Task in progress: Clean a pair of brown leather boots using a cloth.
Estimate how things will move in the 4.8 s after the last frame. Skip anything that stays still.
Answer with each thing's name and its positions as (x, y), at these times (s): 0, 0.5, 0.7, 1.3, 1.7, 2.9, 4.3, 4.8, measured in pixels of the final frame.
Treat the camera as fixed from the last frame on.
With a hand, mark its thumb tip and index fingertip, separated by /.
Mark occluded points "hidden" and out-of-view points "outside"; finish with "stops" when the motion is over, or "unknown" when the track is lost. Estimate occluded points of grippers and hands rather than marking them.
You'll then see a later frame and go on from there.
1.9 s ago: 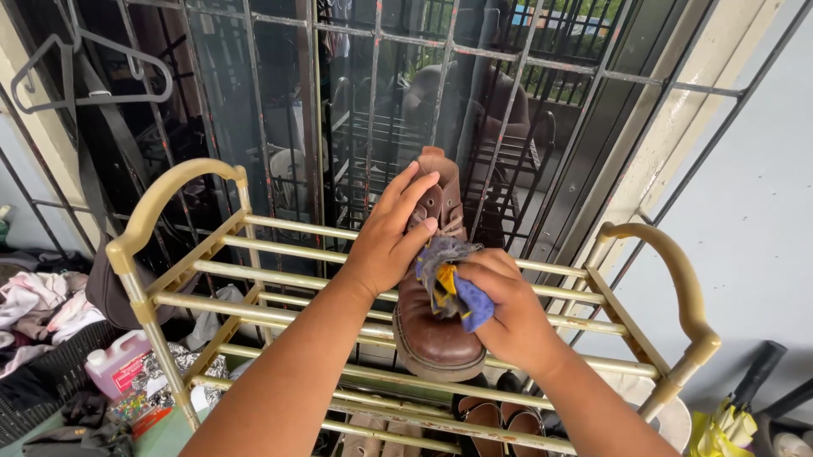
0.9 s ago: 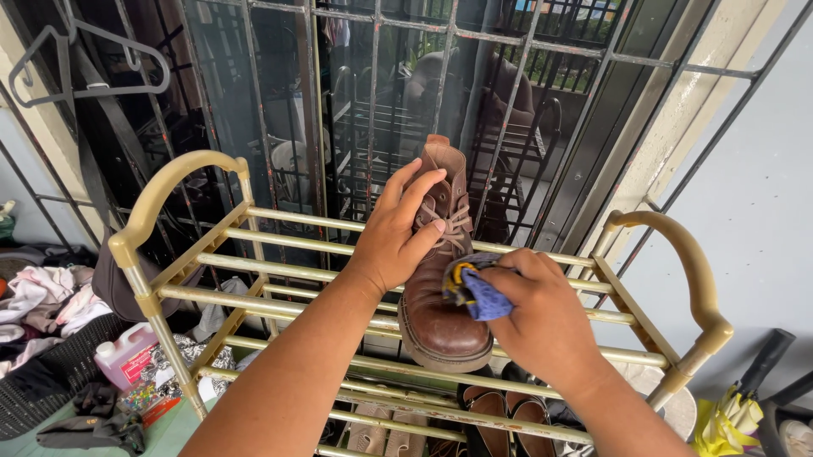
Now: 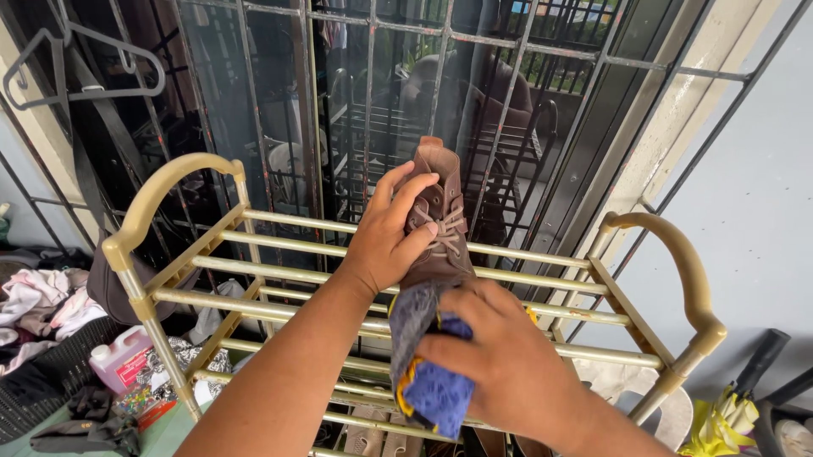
brown leather boot: (440, 248) (445, 253) (442, 253) (433, 255) (428, 248) (455, 262) (477, 214) (460, 254)
blue, yellow and grey cloth: (432, 362) (521, 377) (565, 334) (554, 277) (509, 286) (554, 218) (411, 234) (392, 350)
left hand: (431, 229)/(432, 176) (414, 201)/(390, 145) (395, 175)/(388, 161) (405, 254)/(389, 207) (405, 248)/(395, 206) (423, 290)/(425, 220) (414, 288)/(414, 243) (391, 241)/(422, 230)
right hand: (437, 392)/(423, 349) (522, 387)/(533, 360) (554, 356)/(575, 324) (557, 297)/(554, 268) (513, 327)/(502, 272) (536, 258)/(538, 217) (430, 266)/(417, 215) (422, 372)/(395, 349)

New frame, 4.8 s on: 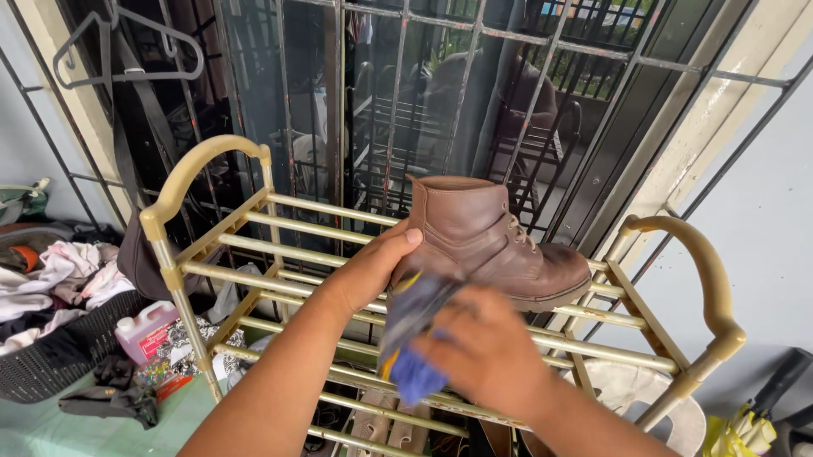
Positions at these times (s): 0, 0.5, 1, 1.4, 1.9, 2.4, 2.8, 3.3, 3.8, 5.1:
brown leather boot: (483, 248) (480, 252) (480, 247) (468, 247) (471, 233) (476, 242) (466, 238) (466, 247) (453, 247) (449, 245)
blue, yellow and grey cloth: (413, 336) (383, 339) (444, 342) (573, 296) (474, 307) (390, 338) (490, 307) (669, 255) (525, 265) (517, 271)
left hand: (416, 231)/(445, 222) (416, 230)/(442, 221) (434, 266)/(445, 228) (430, 251)/(436, 229) (423, 241)/(437, 231) (425, 244)/(441, 232) (424, 248)/(435, 232) (425, 248)/(432, 229) (425, 251)/(434, 227) (423, 255)/(433, 232)
right hand: (441, 360)/(417, 335) (409, 372)/(387, 356) (464, 366)/(442, 345) (581, 330)/(573, 294) (481, 334)/(481, 293) (414, 366)/(390, 333) (503, 329)/(505, 289) (689, 247)/(684, 228) (525, 316)/(540, 255) (500, 299)/(531, 250)

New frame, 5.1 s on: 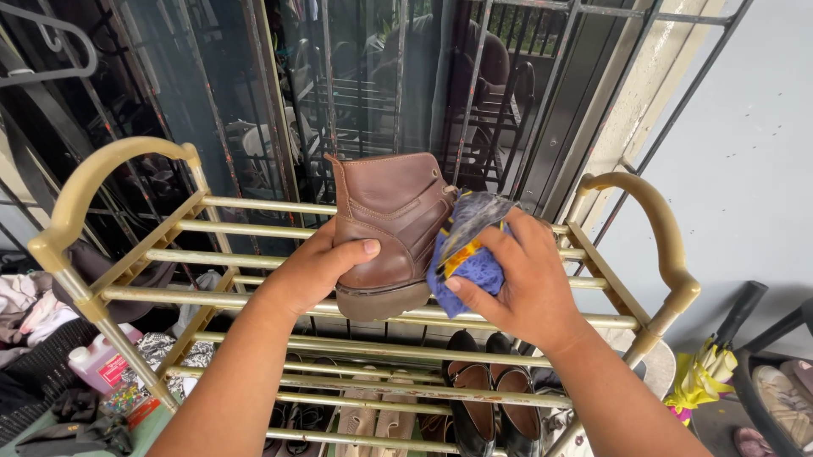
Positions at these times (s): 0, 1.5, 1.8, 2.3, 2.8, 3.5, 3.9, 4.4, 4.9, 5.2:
brown leather boot: (400, 231) (404, 225) (409, 225) (408, 229) (399, 230) (403, 231) (400, 231) (402, 231) (417, 233) (411, 232)
blue, yellow and grey cloth: (470, 251) (449, 271) (460, 282) (513, 237) (488, 238) (485, 240) (483, 242) (483, 239) (559, 235) (516, 247)
right hand: (456, 283)/(481, 227) (450, 303)/(446, 275) (457, 312)/(454, 285) (519, 259)/(540, 216) (475, 248)/(493, 220) (482, 242)/(499, 222) (473, 255)/(492, 234) (475, 241)/(492, 223) (565, 207)/(581, 207) (510, 261)/(524, 218)

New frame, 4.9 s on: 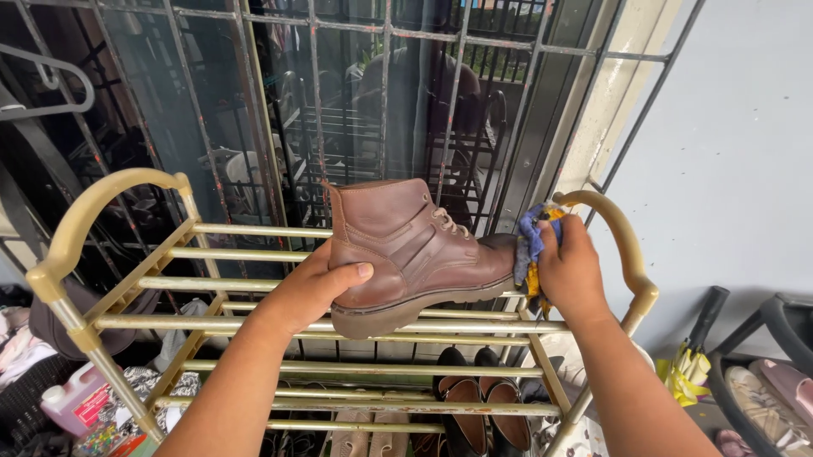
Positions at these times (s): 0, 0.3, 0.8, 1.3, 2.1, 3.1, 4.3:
blue, yellow and grey cloth: (536, 251) (497, 263) (527, 251) (494, 272) (342, 330) (328, 340) (499, 269)
right hand: (540, 226)/(555, 226) (492, 276)/(503, 236) (519, 243)/(520, 238) (482, 298)/(493, 246) (353, 365)/(328, 333) (346, 362)/(338, 327) (493, 286)/(520, 235)

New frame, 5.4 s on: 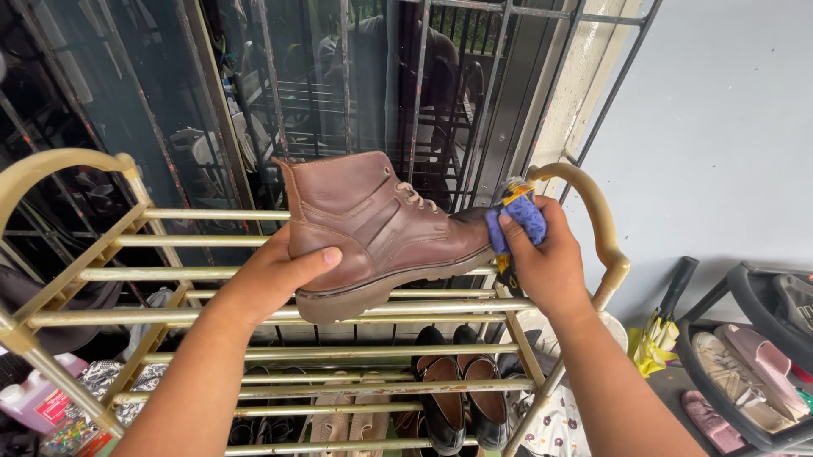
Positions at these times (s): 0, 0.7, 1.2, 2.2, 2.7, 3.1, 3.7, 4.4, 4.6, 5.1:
brown leather boot: (371, 234) (342, 258) (435, 222) (361, 232) (372, 234) (391, 253) (375, 268) (375, 197) (375, 213) (351, 232)
blue, yellow and grey cloth: (516, 226) (340, 194) (268, 227) (420, 207) (438, 234) (446, 227) (395, 233) (379, 245) (373, 263) (376, 259)
left hand: (335, 254)/(338, 218) (341, 292)/(347, 225) (344, 295)/(349, 237) (345, 291)/(349, 213) (384, 269)/(338, 229) (381, 239)/(379, 175) (383, 193)/(374, 166) (372, 192)/(378, 164) (345, 175)/(378, 185) (326, 177)/(372, 192)
right hand: (501, 224)/(516, 207) (356, 206)/(357, 167) (298, 277)/(255, 242) (423, 221)/(430, 193) (441, 247)/(443, 210) (450, 239)/(466, 187) (393, 267)/(388, 214) (375, 275)/(382, 220) (367, 293)/(370, 247) (359, 247)/(386, 218)

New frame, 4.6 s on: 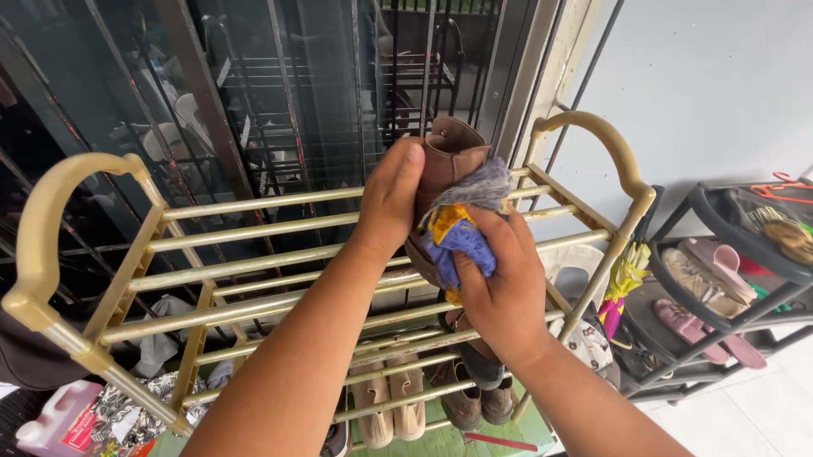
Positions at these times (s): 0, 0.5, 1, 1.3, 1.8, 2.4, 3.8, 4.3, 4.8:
brown leather boot: (441, 180) (420, 202) (443, 214) (455, 203) (455, 209) (461, 208) (420, 199) (390, 198) (401, 213)
blue, yellow and grey cloth: (462, 226) (462, 222) (493, 220) (491, 200) (523, 186) (475, 196) (511, 171) (451, 204) (483, 170)
left hand: (415, 147)/(434, 154) (398, 151)/(430, 161) (439, 184)/(423, 145) (483, 219)/(426, 154) (434, 188)/(424, 163) (496, 238)/(416, 162) (410, 224)/(351, 181) (414, 226)/(373, 196) (393, 233)/(356, 206)
right hand: (458, 254)/(461, 211) (449, 212)/(461, 183) (493, 210)/(486, 195) (493, 183)/(480, 166) (538, 175)/(522, 154) (478, 195)/(470, 182) (515, 172)/(517, 145) (464, 236)/(450, 184) (491, 185)/(490, 149)

